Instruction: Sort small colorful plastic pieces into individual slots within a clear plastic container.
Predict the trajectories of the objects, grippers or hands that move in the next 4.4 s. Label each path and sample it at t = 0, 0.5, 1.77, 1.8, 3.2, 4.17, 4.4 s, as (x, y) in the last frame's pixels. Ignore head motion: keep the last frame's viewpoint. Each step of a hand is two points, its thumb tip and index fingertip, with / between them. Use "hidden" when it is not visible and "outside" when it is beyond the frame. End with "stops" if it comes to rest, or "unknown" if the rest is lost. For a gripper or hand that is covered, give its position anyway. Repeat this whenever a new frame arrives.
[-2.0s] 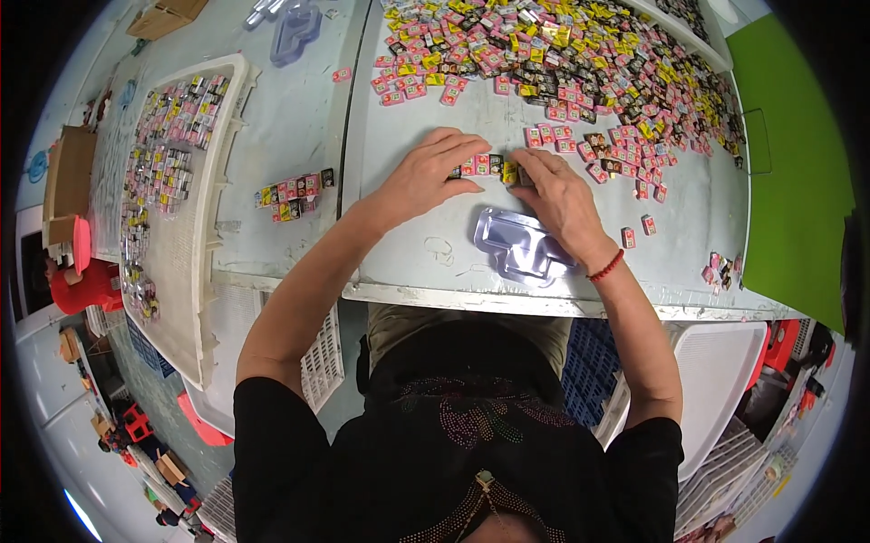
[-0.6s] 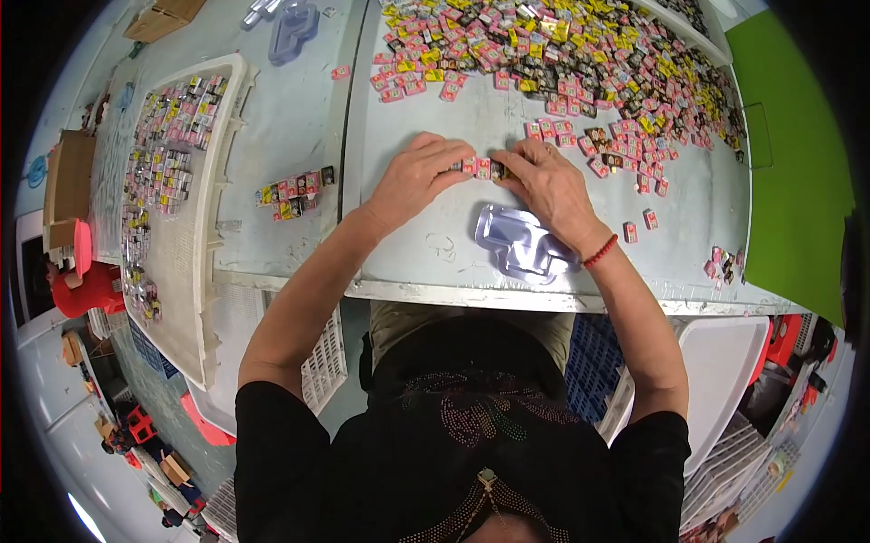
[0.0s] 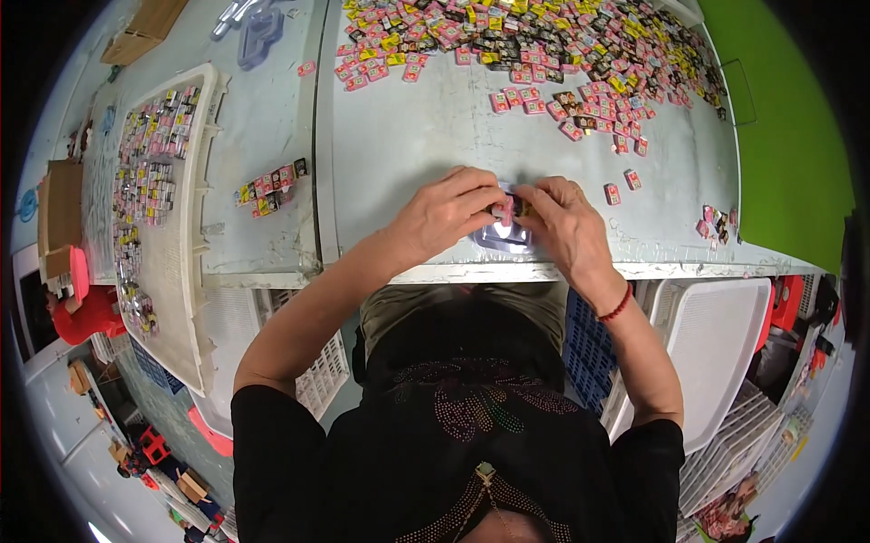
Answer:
clear plastic T-shaped tray: (500, 225) (500, 225) (522, 211) (524, 212) (518, 208) (506, 197) (513, 207)
stack of bluish clear trays: (500, 231) (500, 231) (523, 215) (525, 216) (519, 212) (507, 198) (513, 211)
row of pink, black and white pieces: (503, 208) (503, 201) (525, 204) (528, 204) (530, 202) (496, 201) (517, 204)
small yellow piece: (522, 206) (530, 204) (577, 198) (581, 199) hidden (606, 190) (606, 190)
left hand: (494, 221)/(501, 199) (483, 218)/(488, 196) (511, 216)/(517, 200) (514, 217)/(520, 201) (531, 194)/(539, 174) (520, 244)/(526, 236) (503, 210)/(507, 201)
right hand: (526, 222)/(521, 189) (529, 221)/(532, 190) (579, 215)/(584, 201) (585, 215)/(590, 201) (553, 204)/(557, 189) (535, 199)/(545, 202) (540, 197)/(547, 200)

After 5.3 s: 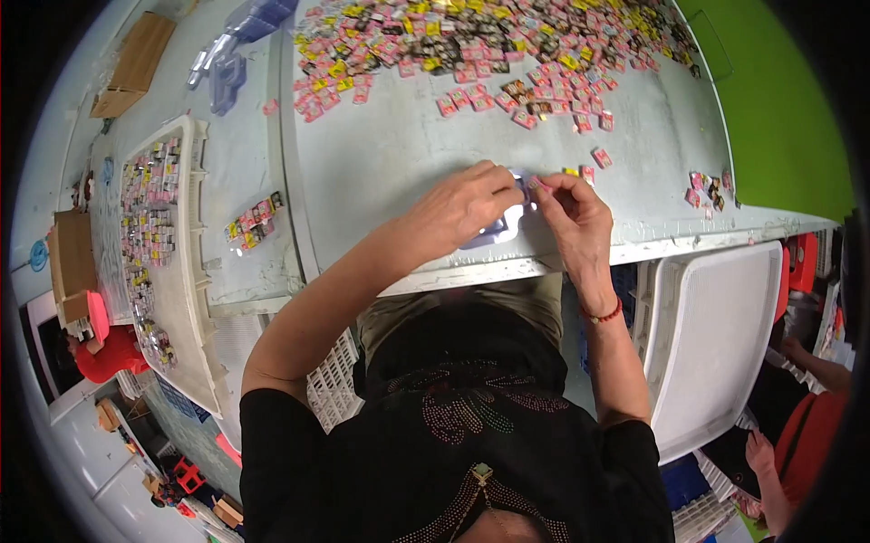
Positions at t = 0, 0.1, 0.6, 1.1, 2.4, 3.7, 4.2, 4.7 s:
clear plastic T-shaped tray: (500, 220) (514, 219) (515, 216) (494, 209) (480, 212) (483, 207) (484, 209) (496, 204)
stack of bluish clear trays: (500, 224) (514, 223) (516, 221) (494, 213) (480, 214) (483, 210) (485, 213) (496, 208)
row of pink, black and white pieces: hidden hidden hidden hidden (473, 209) (473, 202) (476, 205) (496, 200)
left hand: (498, 212)/(517, 198) (504, 215)/(516, 201) (507, 221)/(510, 212) (478, 222)/(493, 206) (475, 235)/(464, 176) (465, 218)/(460, 196) (466, 224)/(457, 201) (495, 229)/(501, 192)
right hand: (539, 193)/(538, 182) (545, 197)/(545, 186) (545, 210)/(542, 196) (525, 187)/(527, 177) (498, 204)/(504, 202) (487, 236)/(489, 212) (522, 235)/(527, 213) (523, 206)/(526, 193)

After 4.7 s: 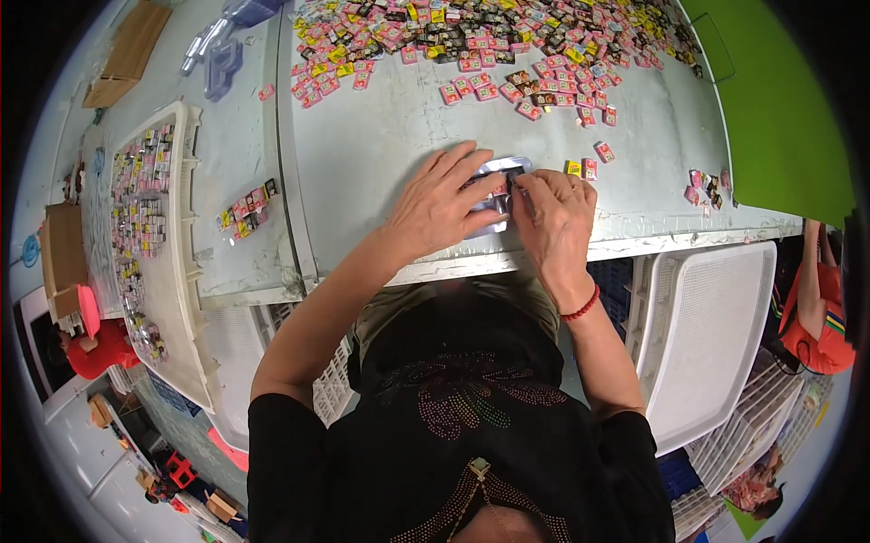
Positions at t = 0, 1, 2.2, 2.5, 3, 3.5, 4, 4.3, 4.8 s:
clear plastic T-shaped tray: (492, 190) (479, 195) (507, 199) (503, 202) (477, 201) stops
stack of bluish clear trays: (492, 194) (480, 199) (507, 202) (503, 206) (478, 204) stops
row of pink, black and white pieces: (492, 186) (476, 189) hidden hidden (470, 191) stops
small yellow piece: (572, 168) (569, 163) (521, 176) (519, 185) stops
left hand: (490, 216)/(497, 179) (464, 241)/(457, 151) (494, 233)/(509, 166) (493, 243)/(510, 168) (491, 112)/(495, 78) (465, 91)/(467, 71) (463, 137)/(465, 121) (465, 129)/(460, 101) (470, 126)/(467, 106)
right hand: (519, 193)/(522, 179) (567, 170)/(575, 155) (510, 202)/(517, 177) (513, 219)/(531, 182) (580, 152)/(582, 129) (494, 85)/(500, 57) (566, 104)/(557, 82) (525, 123)/(526, 98) (509, 133)/(511, 110)

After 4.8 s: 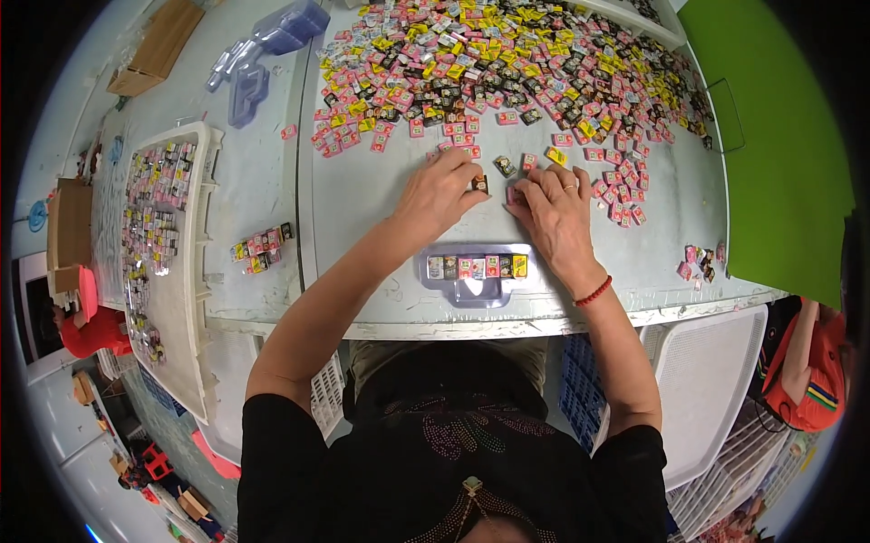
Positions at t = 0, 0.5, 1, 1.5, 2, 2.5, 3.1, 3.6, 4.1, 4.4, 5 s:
small black and brown piece: (480, 183) hidden hidden hidden (466, 276) (466, 278) (467, 277) (463, 278) (469, 277) hidden hidden
small black and green piece: (504, 166) (515, 167) (516, 166) (500, 221) (479, 283) stops
small pink piece: (514, 194) (514, 203) (515, 201) (505, 274) (493, 281) (493, 280) (493, 281) (492, 280) (493, 276) hidden hidden
left hand: (480, 194)/(479, 173) (506, 179)/(508, 159) (510, 172)/(510, 156) (474, 286)/(473, 266) (467, 299)/(473, 286) (460, 294)/(463, 286) (462, 293)/(467, 284) (457, 291)/(457, 279) (459, 298)/(466, 286) (455, 295)/(463, 283) (455, 290)/(466, 277)
right hand: (516, 203)/(521, 182) (518, 210)/(521, 192) (519, 199)/(521, 187) (511, 278)/(509, 264) (497, 289)/(496, 278) (497, 291)/(498, 283) (496, 292)/(497, 283) (496, 292)/(497, 283) (496, 301)/(493, 285) (497, 300)/(494, 280) (495, 297)/(486, 276)

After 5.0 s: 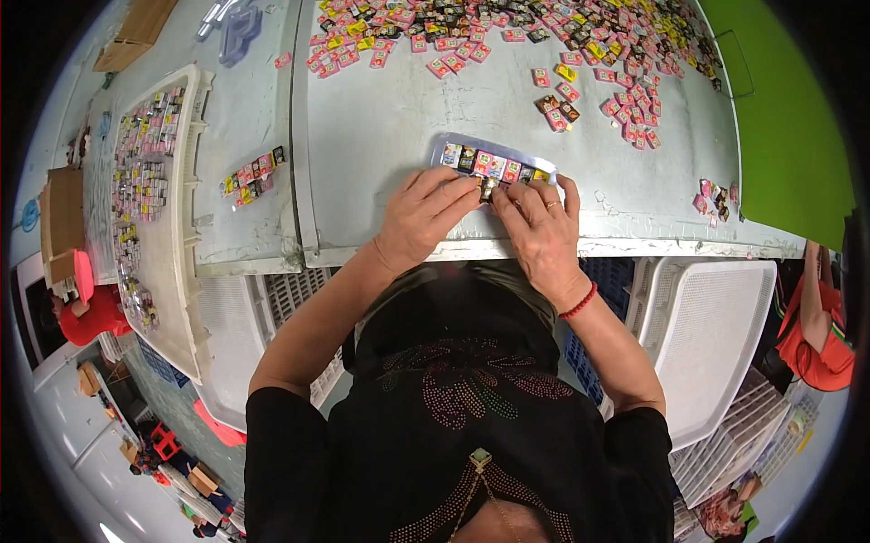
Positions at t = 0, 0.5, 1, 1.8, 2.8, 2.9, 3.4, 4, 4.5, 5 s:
left hand: (463, 206)/(474, 191) (459, 202)/(470, 190) (461, 223)/(474, 193) (458, 201)/(460, 182) (474, 207)/(471, 186) (470, 205)/(469, 186) (463, 206)/(473, 186) (480, 209)/(486, 157) (486, 213)/(495, 157) (486, 214)/(497, 158)
right hand: (505, 215)/(496, 191) (506, 215)/(492, 187) (500, 224)/(493, 192) (491, 222)/(496, 179) (495, 207)/(493, 186) (494, 205)/(492, 187) (495, 214)/(492, 189) (499, 223)/(528, 167) stops

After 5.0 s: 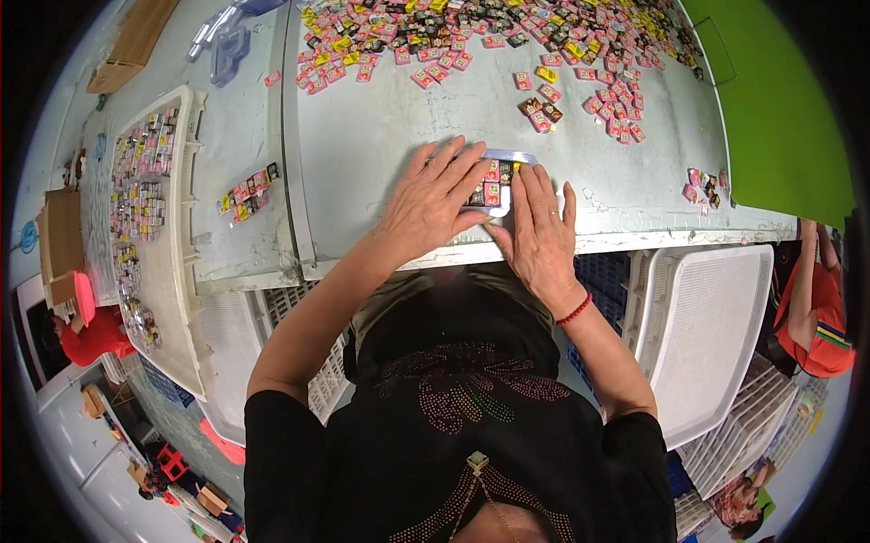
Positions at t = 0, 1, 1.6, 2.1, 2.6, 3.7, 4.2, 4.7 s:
clear plastic T-shaped tray: (489, 181) (470, 176) (494, 177) (446, 158) (382, 140) (361, 150) (389, 140) (369, 142)
stack of bluish clear trays: (489, 183) (471, 181) (492, 186) (490, 174) stops
row of pink, black and white pieces: (491, 171) (463, 169) (491, 167) (439, 146) (374, 137) (357, 145) (381, 138) (363, 137)
small yellow piece: (517, 168) (512, 172) (528, 187) (486, 166) (416, 126) (379, 134) (414, 123) (396, 130)
small black and brown piece: hidden (455, 191) (480, 186) (434, 167) (387, 157) hidden (391, 158) (370, 157)
small black and green piece: (477, 194) (471, 192) (491, 190) (445, 173) (392, 155) (365, 165) (399, 154) (378, 155)
small pink piece: (492, 194) (485, 192) (504, 194) (459, 176) (403, 151) (373, 160) (411, 149) (389, 153)
left hand: (477, 219)/(484, 162) (435, 169)/(431, 151) (469, 147)/(462, 145) (416, 117)/(415, 116) (279, 158)/(258, 142) (275, 178)/(266, 162) (295, 207)/(294, 191) (331, 166)/(330, 153)
right hand: (491, 226)/(518, 174) (502, 190)/(514, 147) (539, 168)/(539, 159) (498, 140)/(499, 143) (404, 107)/(406, 100) (311, 194)/(290, 180) (411, 95)/(411, 86) (413, 106)/(411, 100)

